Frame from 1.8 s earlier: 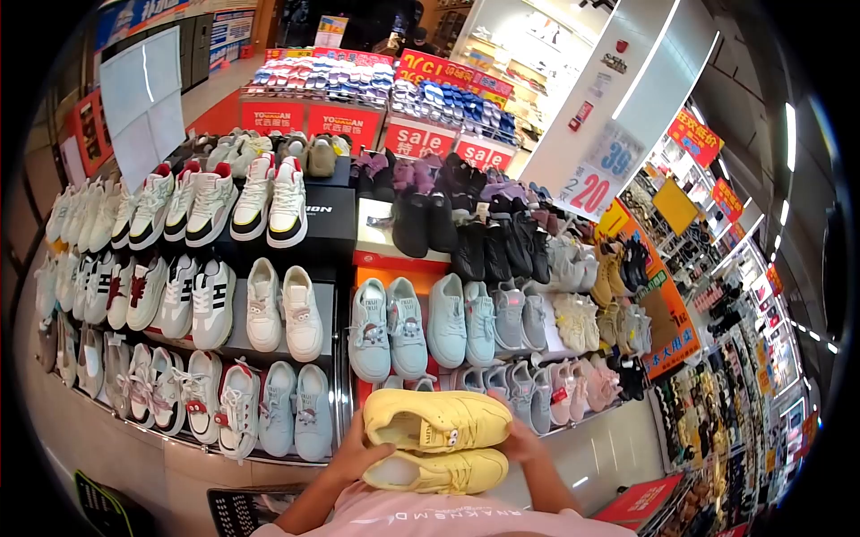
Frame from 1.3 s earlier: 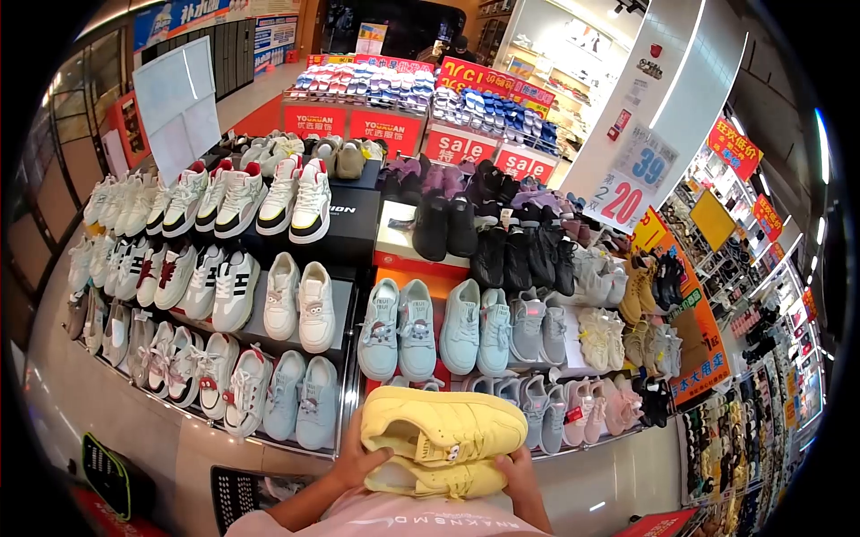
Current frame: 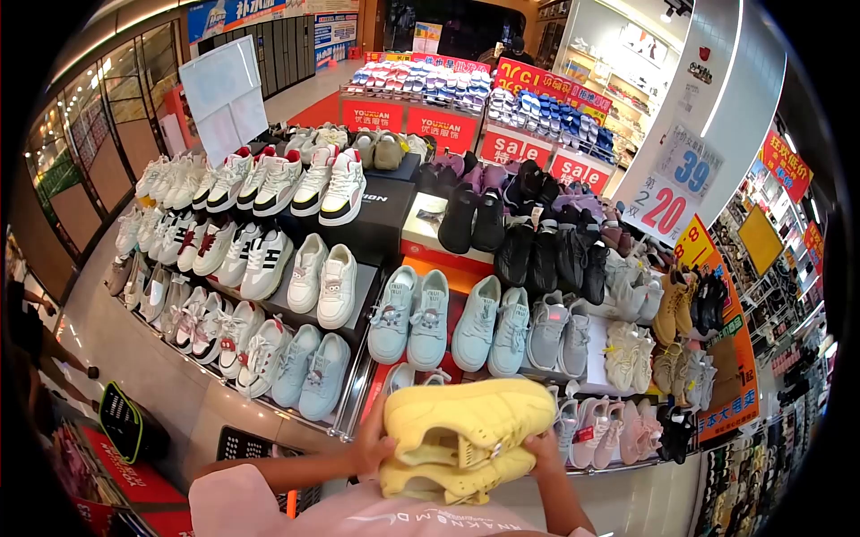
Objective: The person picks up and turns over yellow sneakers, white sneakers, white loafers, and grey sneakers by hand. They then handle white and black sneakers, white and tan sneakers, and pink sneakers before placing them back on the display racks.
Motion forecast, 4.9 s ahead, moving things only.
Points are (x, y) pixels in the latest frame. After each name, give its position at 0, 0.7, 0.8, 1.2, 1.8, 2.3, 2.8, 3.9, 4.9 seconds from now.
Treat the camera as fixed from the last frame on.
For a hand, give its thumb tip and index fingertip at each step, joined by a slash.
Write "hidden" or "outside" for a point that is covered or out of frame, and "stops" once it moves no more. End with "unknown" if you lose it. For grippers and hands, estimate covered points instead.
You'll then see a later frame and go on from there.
yellow sneaker: (468, 418) (414, 415) (409, 419) (413, 398) (427, 217) (417, 202) stops
yellow sneaker: (457, 478) (396, 467) (390, 468) (391, 446) (379, 226) (382, 192) (380, 202) stops
black shopping basket with orange handle: (266, 460) (266, 460) (266, 460) (266, 460) (266, 460) (266, 460) (266, 460) (266, 460) (265, 482)
left hand: (397, 438)/(406, 398) (342, 402)/(355, 391) (335, 406)/(350, 392) (344, 377)/(359, 373) (375, 243)/(362, 222) (371, 189)/(372, 193) (374, 223)/(361, 218) (354, 461)/(331, 438) (310, 517)/(287, 510)
right hand: (524, 436)/(520, 408) (463, 446)/(467, 425) (458, 452)/(462, 432) (444, 430)/(451, 414) (423, 249)/(415, 237) (407, 218)/(406, 218) (405, 222)/(398, 236) (497, 489)/(490, 494) (494, 483)/(487, 488)

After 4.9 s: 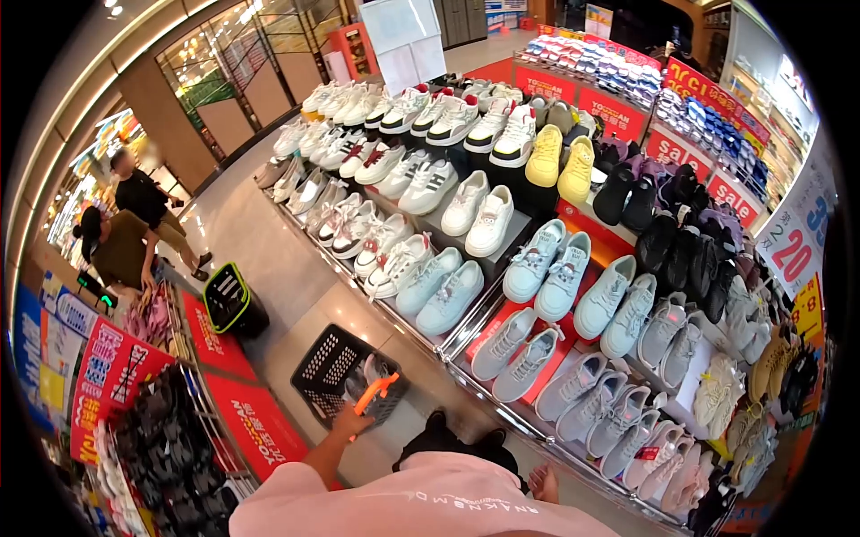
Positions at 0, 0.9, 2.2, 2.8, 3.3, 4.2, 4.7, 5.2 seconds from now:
black shopping basket with orange handle: (347, 380) (356, 390) (399, 415) (402, 418) (400, 417) (415, 419) (407, 394) (407, 394)
left hand: (373, 420)/(356, 406) (393, 422)/(386, 428) (454, 468)/(447, 474) (459, 469)/(452, 473) (458, 467)/(451, 473) (492, 478)/(481, 474) (596, 430)/(597, 402) (605, 417)/(615, 397)
right hand: (549, 464)/(540, 467) (572, 464)/(576, 461) (578, 476)/(590, 470) (579, 469)/(582, 471) (582, 471)/(582, 470) (584, 475)/(587, 474) (637, 442)/(663, 440) (626, 439)/(653, 434)

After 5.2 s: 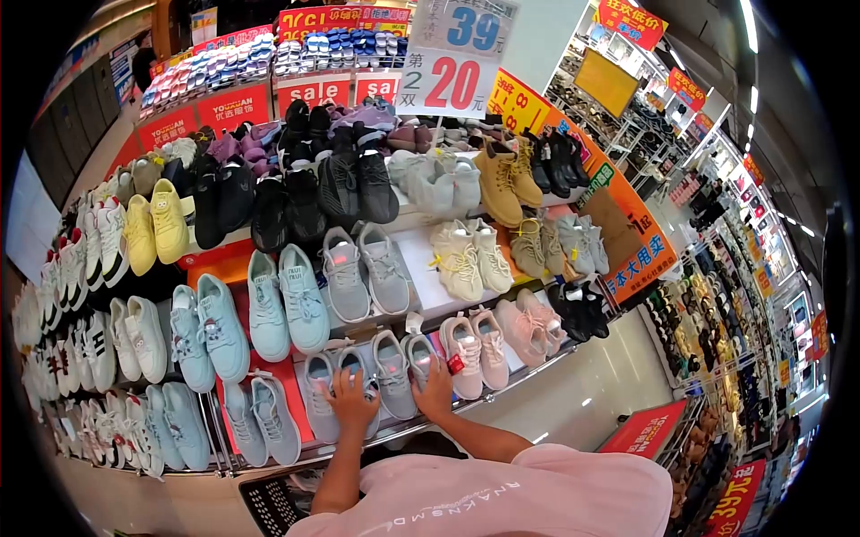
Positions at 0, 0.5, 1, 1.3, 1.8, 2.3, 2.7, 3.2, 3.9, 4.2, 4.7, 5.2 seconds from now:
grey sneaker with white sole: (392, 376) (392, 371) (392, 372) (392, 372) (393, 372) (380, 369) (329, 397) (322, 401) (308, 435) (322, 435) (330, 413) (381, 422)
grey sneaker with white sole and price tag: (425, 369) (423, 367) (424, 367) (425, 369) (429, 368) (445, 363) (443, 370) (438, 420) (446, 398) (443, 393) (444, 371) (442, 398)
left hand: (373, 392)/(360, 373) (406, 368)/(384, 346) (410, 357)/(399, 347) (411, 358)/(399, 348) (408, 370)/(371, 352) (359, 384)/(386, 362) (305, 415)/(365, 376) (263, 416)/(326, 337) (254, 429)/(307, 375) (260, 437)/(313, 386) (284, 431)/(327, 380) (310, 458)/(343, 399)
right hand: (416, 382)/(435, 356) (415, 381)/(434, 355) (415, 380)/(433, 355) (415, 381)/(433, 356) (422, 378)/(444, 351) (472, 373)/(443, 361) (474, 418)/(441, 362) (471, 442)/(413, 395) (473, 426)/(430, 366) (467, 426)/(432, 364) (453, 400)/(444, 363) (471, 417)/(434, 393)

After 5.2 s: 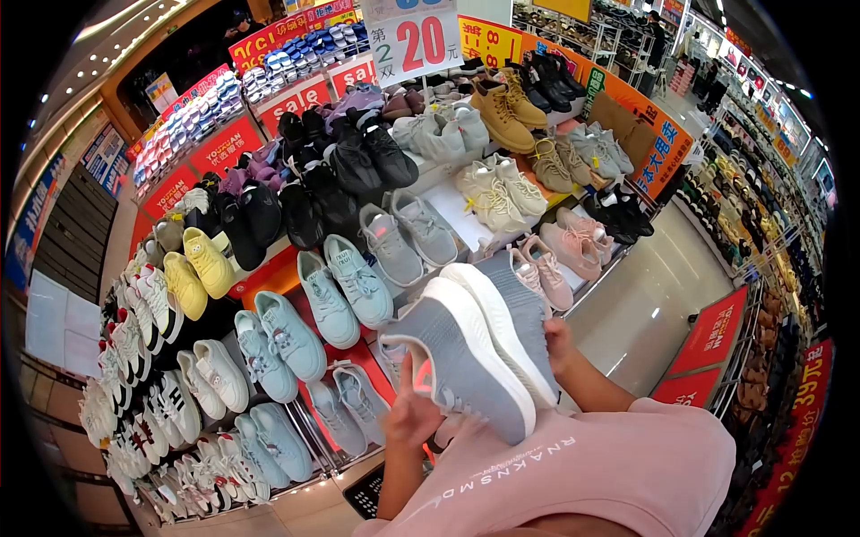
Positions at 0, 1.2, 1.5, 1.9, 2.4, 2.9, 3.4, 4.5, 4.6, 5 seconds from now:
grey sneaker with white sole: (464, 362) (428, 377) (463, 395) (486, 377) (479, 358) (477, 325) (473, 328) stops
grey sneaker with white sole and price tag: (513, 322) (536, 307) (544, 327) (528, 362) (510, 338) (496, 311) stops
left hand: (405, 412)/(421, 349) (440, 395)/(410, 383) (474, 397)/(481, 398) (508, 371)/(473, 370) (501, 359)/(476, 352) (495, 325)/(470, 299) (492, 310)/(482, 301) (497, 308)/(489, 298) stops
right hand: (545, 328)/(504, 316) (543, 316)/(558, 268) (559, 331)/(575, 290) (544, 357)/(524, 337) (513, 341)/(513, 309) (498, 316)/(510, 296) stops

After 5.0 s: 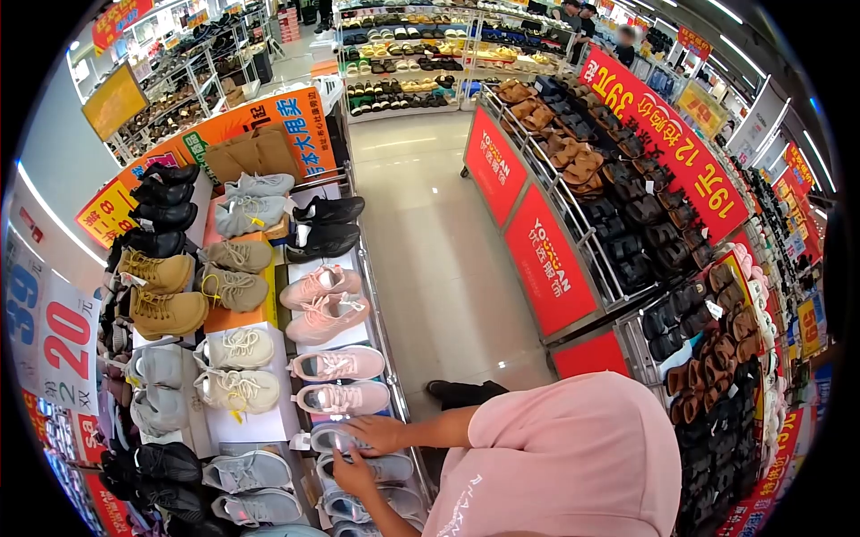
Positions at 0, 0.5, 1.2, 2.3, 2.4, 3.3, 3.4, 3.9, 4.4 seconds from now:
black shopping basket with orange handle: hidden hidden hidden (502, 507) (503, 506) (507, 518) (508, 514) (495, 477) (485, 436)
left hand: (351, 446)/(335, 449) (346, 447)/(339, 448) (370, 480)/(344, 480) (497, 497)/(501, 500) (496, 494)/(499, 493) (495, 470)/(500, 470) (495, 469)/(500, 468) (498, 457)/(501, 457) (494, 410)/(500, 410)
right hand: (360, 449)/(342, 425) (359, 452)/(340, 427) (368, 454)/(346, 431) (409, 425)/(401, 421) (408, 426)/(401, 422) (410, 433)/(400, 423) (409, 433)/(399, 423) (423, 399)/(414, 397) (436, 267)/(436, 264)

